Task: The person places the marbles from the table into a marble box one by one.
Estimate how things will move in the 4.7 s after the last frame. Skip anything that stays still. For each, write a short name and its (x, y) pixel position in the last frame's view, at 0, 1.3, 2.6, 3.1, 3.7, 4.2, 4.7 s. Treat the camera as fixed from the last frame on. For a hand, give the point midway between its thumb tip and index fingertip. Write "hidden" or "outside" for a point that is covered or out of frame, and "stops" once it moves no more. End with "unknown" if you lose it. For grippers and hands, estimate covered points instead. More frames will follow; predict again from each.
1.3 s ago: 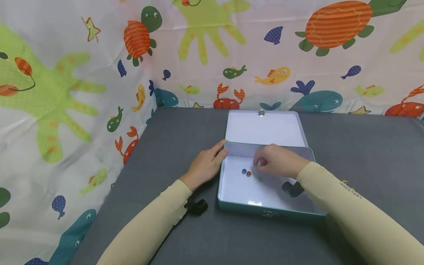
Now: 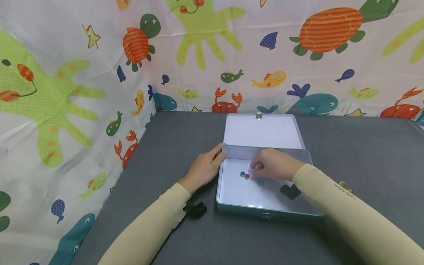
green glass marble: (253, 177) (252, 188) stops
light green glass marble: hidden hidden (342, 184) (342, 184) (343, 183) (340, 181) (335, 172)
right hand: (253, 173) (261, 159) (317, 160) (337, 177) (345, 183) (342, 181) (333, 172)

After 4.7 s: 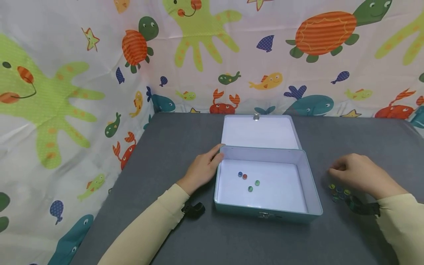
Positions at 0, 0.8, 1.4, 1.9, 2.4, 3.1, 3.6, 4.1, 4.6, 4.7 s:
light green glass marble: (330, 172) (309, 152) (291, 146) (269, 154) (262, 161) (259, 173) (260, 178) (262, 181) stops
right hand: (329, 172) (310, 153) (292, 148) (270, 155) (262, 163) (260, 172) (261, 177) (258, 169) (261, 162) (262, 161)

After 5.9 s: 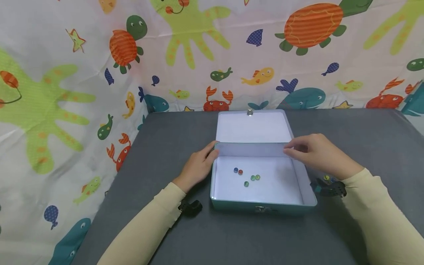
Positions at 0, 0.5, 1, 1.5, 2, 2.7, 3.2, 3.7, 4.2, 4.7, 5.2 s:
yellow glass marble: hidden (326, 177) (326, 177) (325, 177) (324, 175) (316, 154) (308, 146) (294, 142) (273, 144) (256, 146) (245, 151)
right hand: (285, 152) (302, 154) (317, 170) (325, 176) (324, 174) (316, 155) (308, 147) (293, 144) (274, 145) (258, 148) (246, 153)

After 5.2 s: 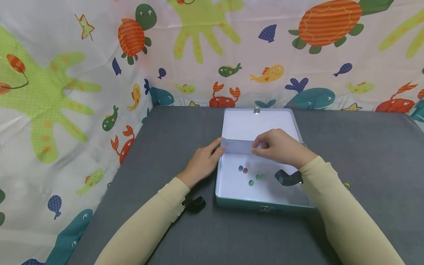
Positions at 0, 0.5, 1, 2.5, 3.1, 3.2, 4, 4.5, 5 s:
yellow glass marble: (254, 150) (247, 156) (248, 163) (254, 174) stops
right hand: (254, 152) (248, 159) (249, 164) (252, 158) (257, 154) (259, 154) (284, 154) (301, 157) (314, 155)

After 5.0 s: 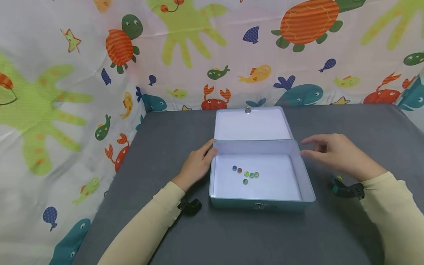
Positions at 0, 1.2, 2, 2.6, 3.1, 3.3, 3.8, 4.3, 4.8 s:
blue glass marble: (331, 176) (331, 176) (324, 164) (319, 155) (308, 147) (301, 142) (287, 137) (274, 137) (260, 138)
right hand: (302, 151) (331, 173) unknown

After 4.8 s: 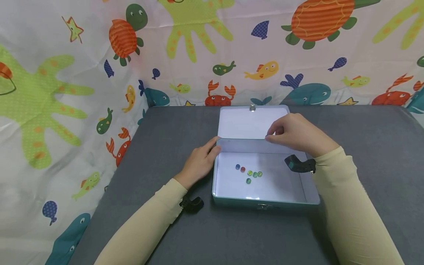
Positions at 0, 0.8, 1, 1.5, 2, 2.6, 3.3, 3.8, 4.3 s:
blue glass marble: (267, 138) (246, 154) (244, 156) (245, 162) (246, 165) (253, 171) stops
right hand: (267, 140) (247, 156) (245, 158) (246, 162) (247, 166) (245, 162) (247, 149) (258, 147) (279, 146)

